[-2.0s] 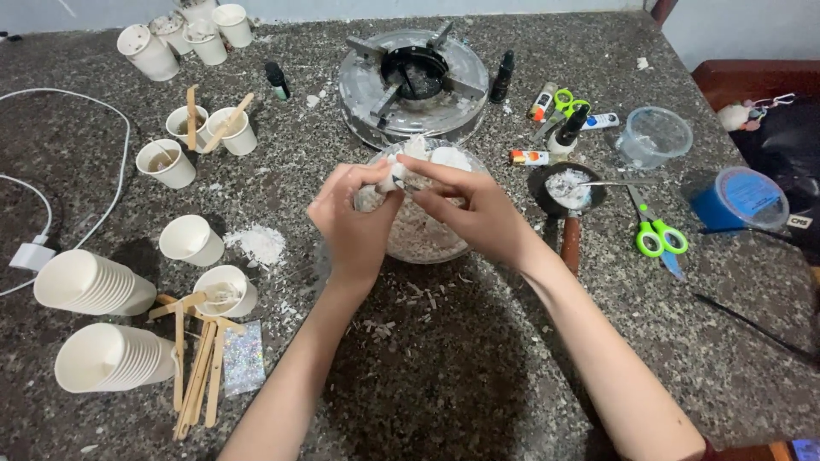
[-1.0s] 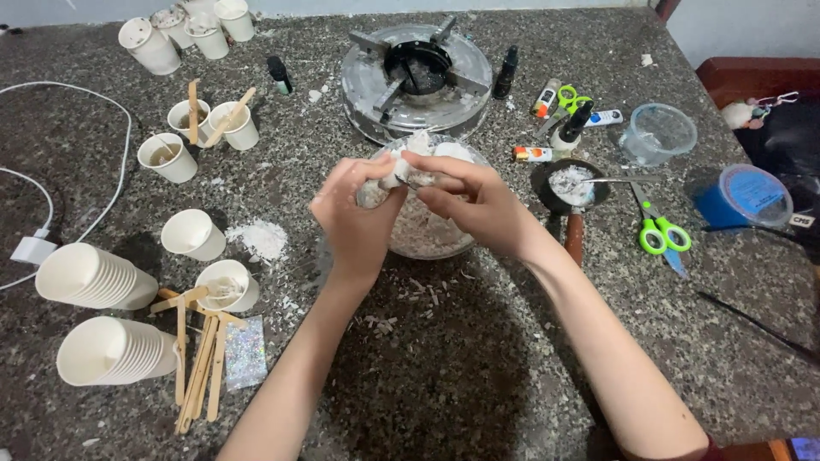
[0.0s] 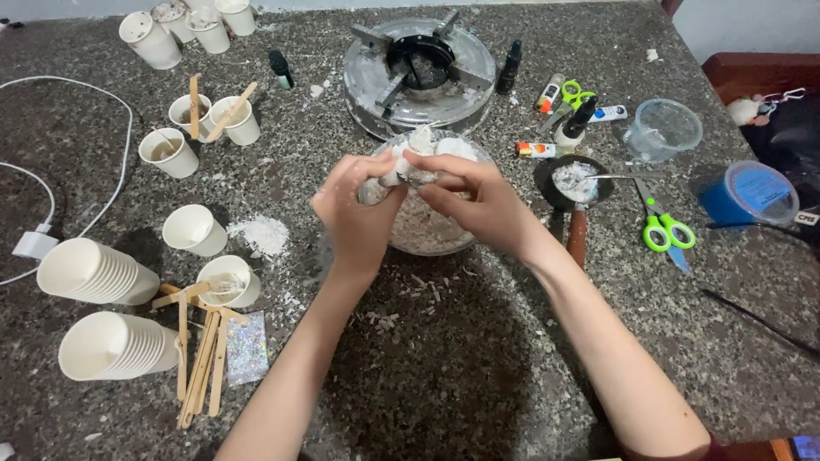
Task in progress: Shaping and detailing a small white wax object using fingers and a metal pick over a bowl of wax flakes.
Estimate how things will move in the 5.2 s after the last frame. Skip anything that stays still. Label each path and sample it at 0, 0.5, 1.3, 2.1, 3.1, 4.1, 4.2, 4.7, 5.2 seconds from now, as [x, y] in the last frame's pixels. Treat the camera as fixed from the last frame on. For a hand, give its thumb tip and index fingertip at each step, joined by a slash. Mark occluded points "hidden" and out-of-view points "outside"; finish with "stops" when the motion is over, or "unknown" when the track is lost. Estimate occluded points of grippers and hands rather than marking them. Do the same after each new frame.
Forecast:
small metal pick: [414, 178] [414, 174] [423, 163] [409, 179] [406, 185] [405, 186] [404, 186] [407, 186] [417, 174]
right hand: [418, 186]/[400, 152] [417, 182]/[403, 155] [435, 176]/[418, 155] [416, 190]/[400, 148] [415, 195]/[399, 151] [421, 195]/[399, 156] [415, 194]/[392, 149] [416, 190]/[396, 150] [421, 181]/[400, 158]

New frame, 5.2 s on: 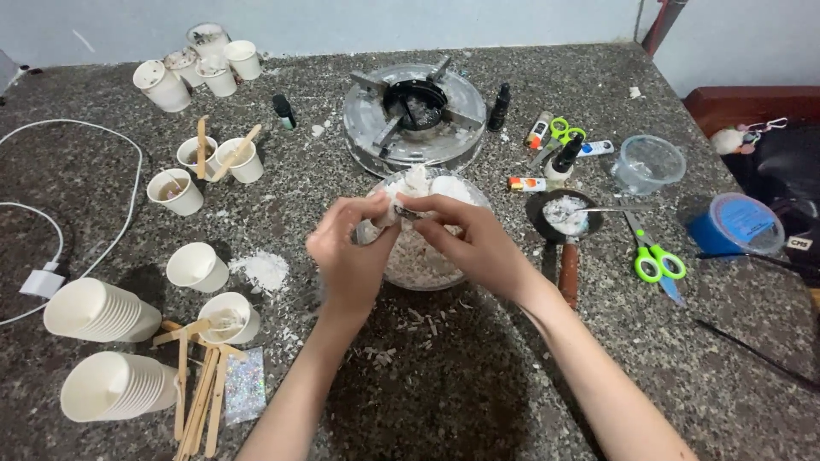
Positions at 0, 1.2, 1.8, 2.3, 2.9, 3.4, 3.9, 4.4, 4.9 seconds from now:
small metal pick: [410, 214] [404, 226] [414, 213] [403, 226] [401, 229] [403, 230] [410, 218] [408, 215] [428, 199]
left hand: [402, 214]/[390, 210] [396, 211]/[386, 208] [403, 216]/[389, 211] [394, 209]/[385, 209] [395, 210]/[386, 210] [399, 212]/[389, 209] [405, 208]/[391, 210] [405, 210]/[387, 210] [413, 201]/[391, 187]
right hand: [414, 220]/[394, 198] [414, 230]/[394, 197] [417, 214]/[399, 193] [411, 232]/[393, 203] [413, 238]/[393, 204] [412, 239]/[393, 208] [422, 228]/[400, 208] [415, 229]/[394, 210] [444, 199]/[423, 187]

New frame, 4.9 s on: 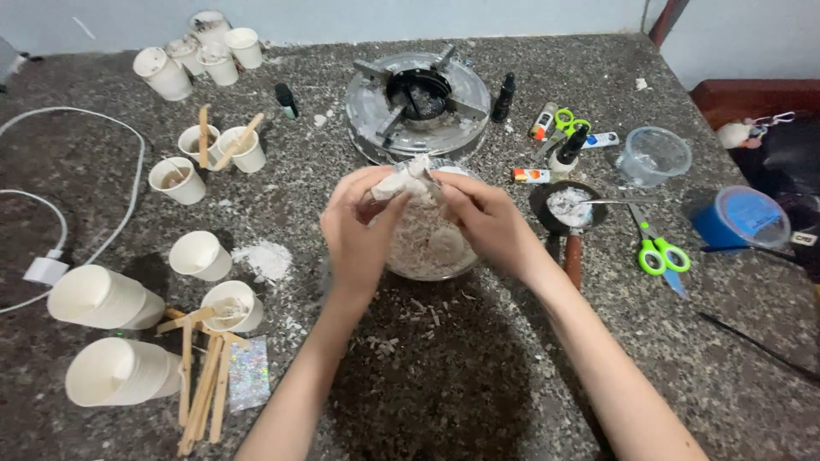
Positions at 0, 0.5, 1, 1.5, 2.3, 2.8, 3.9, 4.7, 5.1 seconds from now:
small metal pick: [433, 187] [408, 196] [411, 200] [422, 194] [415, 203] [403, 216] [409, 213] [418, 194] [413, 199]
left hand: [418, 189]/[396, 174] [417, 196]/[398, 181] [418, 199]/[400, 182] [423, 204]/[400, 188] [422, 199]/[403, 187] [414, 206]/[389, 193] [415, 211]/[398, 196] [415, 209]/[398, 195] [414, 205]/[392, 193]
right hand: [448, 187]/[427, 175] [423, 212]/[412, 172] [423, 214]/[406, 174] [429, 207]/[408, 180] [425, 214]/[404, 176] [412, 221]/[397, 183] [424, 222]/[405, 185] [433, 206]/[409, 183] [427, 213]/[402, 187]

